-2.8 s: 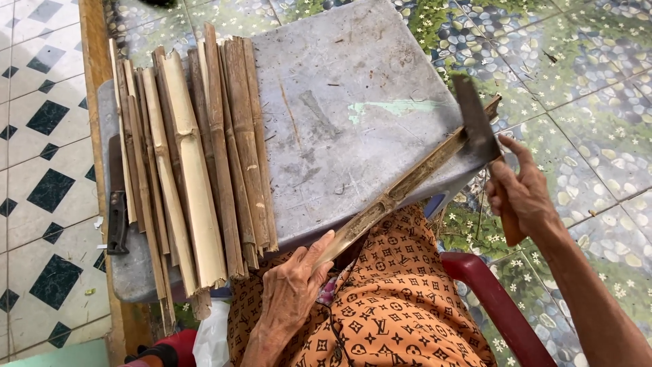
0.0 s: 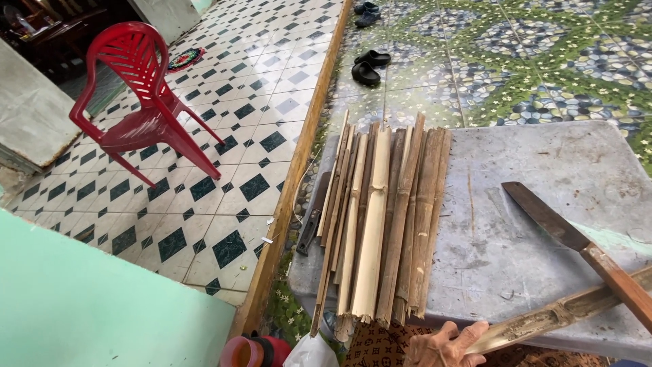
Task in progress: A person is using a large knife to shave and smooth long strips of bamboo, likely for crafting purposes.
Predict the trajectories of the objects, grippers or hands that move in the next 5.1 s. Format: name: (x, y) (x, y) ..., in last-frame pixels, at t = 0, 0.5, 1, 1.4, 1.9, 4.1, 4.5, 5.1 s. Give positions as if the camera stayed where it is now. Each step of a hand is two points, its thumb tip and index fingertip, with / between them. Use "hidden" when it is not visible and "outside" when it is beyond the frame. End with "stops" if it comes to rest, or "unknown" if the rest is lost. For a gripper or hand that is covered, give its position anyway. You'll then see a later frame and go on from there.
large knife with wooden handle: (585, 248) (585, 248) (585, 248) (591, 246) (616, 257) hidden outside (621, 277)
smaller knife with black handle: (315, 212) (315, 212) (315, 212) (315, 212) (315, 212) (309, 201) (393, 198) (651, 298)
split bamboo strip: (570, 308) (568, 309) (591, 298) (578, 302) (579, 304) (577, 261) stops
left hand: (483, 358)/(485, 318) (482, 358)/(484, 318) (482, 355)/(484, 317) (485, 352)/(482, 313) (485, 358)/(484, 314) (306, 214)/(298, 206) (391, 236)/(380, 225) (605, 347)/(607, 312)

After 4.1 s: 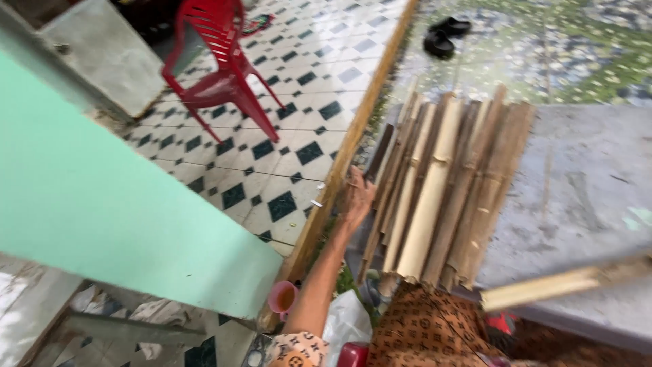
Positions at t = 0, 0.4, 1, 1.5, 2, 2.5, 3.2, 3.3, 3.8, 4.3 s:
large knife with wooden handle: hidden outside outside outside (627, 298) (649, 334) (645, 334) (642, 332) (631, 328) (597, 314)
smaller knife with black handle: (373, 169) (476, 170) outside outside outside outside outside outside outside outside
left hand: (369, 181)/(362, 173) (467, 208)/(455, 195) outside outside (620, 292)/(620, 281) (616, 361)/(611, 331) (614, 359)/(609, 335) (611, 360)/(606, 335) (606, 354)/(598, 327) (590, 347)/(594, 299)

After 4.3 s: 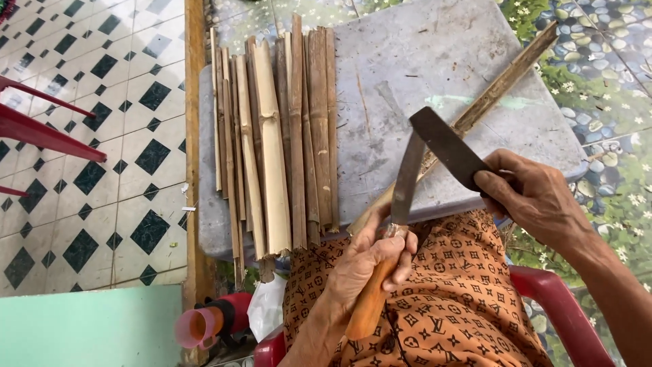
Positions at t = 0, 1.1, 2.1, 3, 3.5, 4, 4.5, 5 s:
large knife with wooden handle: (398, 219) (421, 231) (391, 201) (437, 188) (453, 182) (489, 172) (471, 170) (468, 180)
smaller knife with black handle: (477, 175) (450, 163) (412, 210) (387, 227) (378, 212) (364, 218) (357, 225) (326, 204)
left hand: (404, 248)/(401, 201) (419, 254)/(433, 230) (376, 221)/(379, 197) (389, 236)/(394, 209) (377, 238)/(363, 206) (371, 242)/(363, 212) (365, 251)/(356, 215) (323, 226)/(305, 202)
right hand: (482, 179)/(482, 189) (454, 179)/(454, 162) (397, 229)/(387, 200) (434, 205)/(415, 186) (464, 199)/(464, 183) (497, 187)/(490, 187) (491, 179)/(487, 181) (494, 187)/(485, 191)

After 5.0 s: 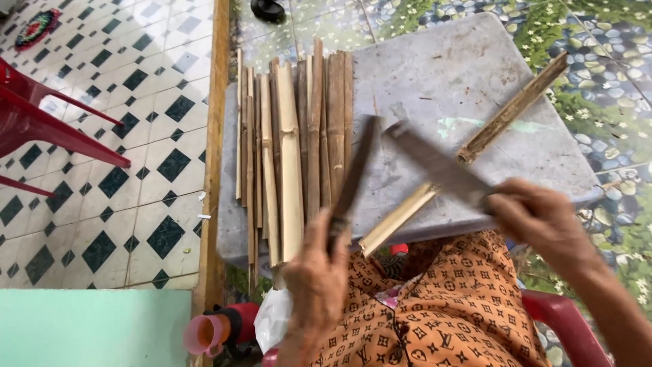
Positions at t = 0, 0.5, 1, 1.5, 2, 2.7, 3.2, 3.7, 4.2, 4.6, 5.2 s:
large knife with wooden handle: (479, 196) (469, 189) (488, 187) (482, 194) (571, 174) (618, 209) (604, 189) (554, 152) (545, 152) (600, 184) (586, 199)
smaller knife with black handle: (341, 212) (415, 242) (216, 200) (228, 198) (233, 203) stops
split bamboo strip: (465, 157) (465, 157) (465, 157) (465, 157) (461, 159) (454, 224) (452, 224) (456, 222) (458, 219) (452, 221) (459, 224)
left hand: (337, 232)/(322, 209) (391, 265)/(386, 237) (223, 215)/(209, 205) (231, 208)/(218, 195) (394, 217)/(387, 189) (400, 281)/(398, 250) (394, 282)/(392, 246) (394, 282)/(393, 245) (393, 279)/(394, 243) (394, 279)/(393, 244) (390, 278)/(388, 246)
right hand: (504, 204)/(495, 206) (491, 202)/(485, 206) (494, 187)/(498, 190) (487, 197)/(489, 198) (569, 189)/(569, 179) (623, 214)/(626, 178) (585, 200)/(597, 183) (535, 163)/(543, 152) (536, 169)/(533, 163) (597, 180)/(591, 191) (586, 199)/(578, 202)

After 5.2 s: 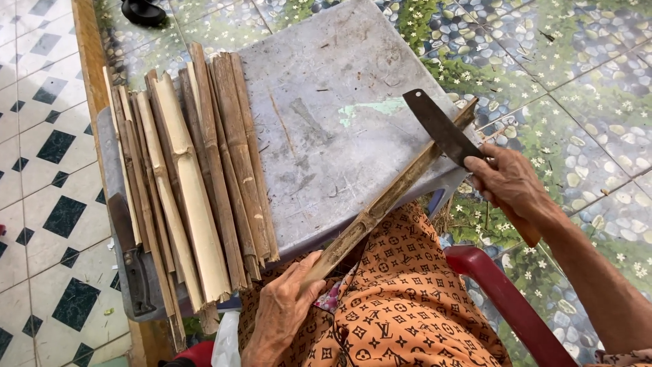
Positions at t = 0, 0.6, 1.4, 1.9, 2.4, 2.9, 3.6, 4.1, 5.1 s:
large knife with wooden handle: (472, 161) (474, 173) (489, 165) (481, 176) (493, 159) (435, 210) (469, 172) (431, 204) (452, 179)
split bamboo strip: (379, 208) (384, 209) (392, 212) (394, 209) (394, 207) (394, 206) (395, 204) (394, 202) (386, 204)
left hand: (324, 284)/(316, 251) (326, 283)/(319, 249) (335, 280)/(328, 247) (334, 275)/(329, 245) (335, 274)/(329, 244) (336, 273)/(330, 244) (340, 273)/(334, 243) (346, 274)/(336, 244) (324, 265)/(330, 241)
right hand: (472, 162)/(468, 165) (473, 175)/(468, 182) (487, 172)/(478, 173) (483, 175)/(478, 178) (489, 166)/(479, 165) (438, 214)/(439, 225) (464, 181)/(458, 182) (434, 213)/(428, 216) (460, 185)/(450, 186)

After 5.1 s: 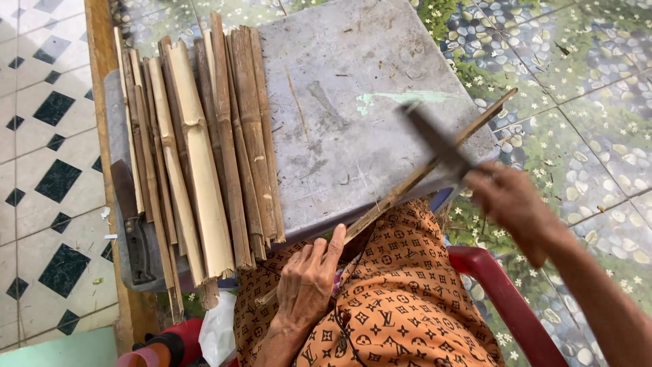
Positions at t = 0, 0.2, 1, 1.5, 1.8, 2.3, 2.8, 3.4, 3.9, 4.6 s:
large knife with wooden handle: (467, 175) (502, 150) (521, 136) (467, 173) (476, 156) (426, 210) (529, 136) (457, 178) (504, 135) (493, 147)
left hand: (327, 250)/(337, 226) (327, 251)/(337, 227) (333, 258)/(332, 224) (334, 256)/(331, 222) (335, 255)/(331, 222) (338, 253)/(332, 222) (334, 265)/(338, 234) (338, 263)/(337, 261) (335, 262)/(338, 252) (339, 261)/(336, 269)
right hand: (474, 182)/(463, 182) (498, 155)/(492, 155) (520, 134)/(510, 136) (467, 176)/(456, 186) (478, 158)/(468, 160) (431, 209)/(422, 212) (524, 130)/(517, 134) (461, 185)/(449, 190) (503, 131)/(494, 140) (489, 148)/(483, 152)

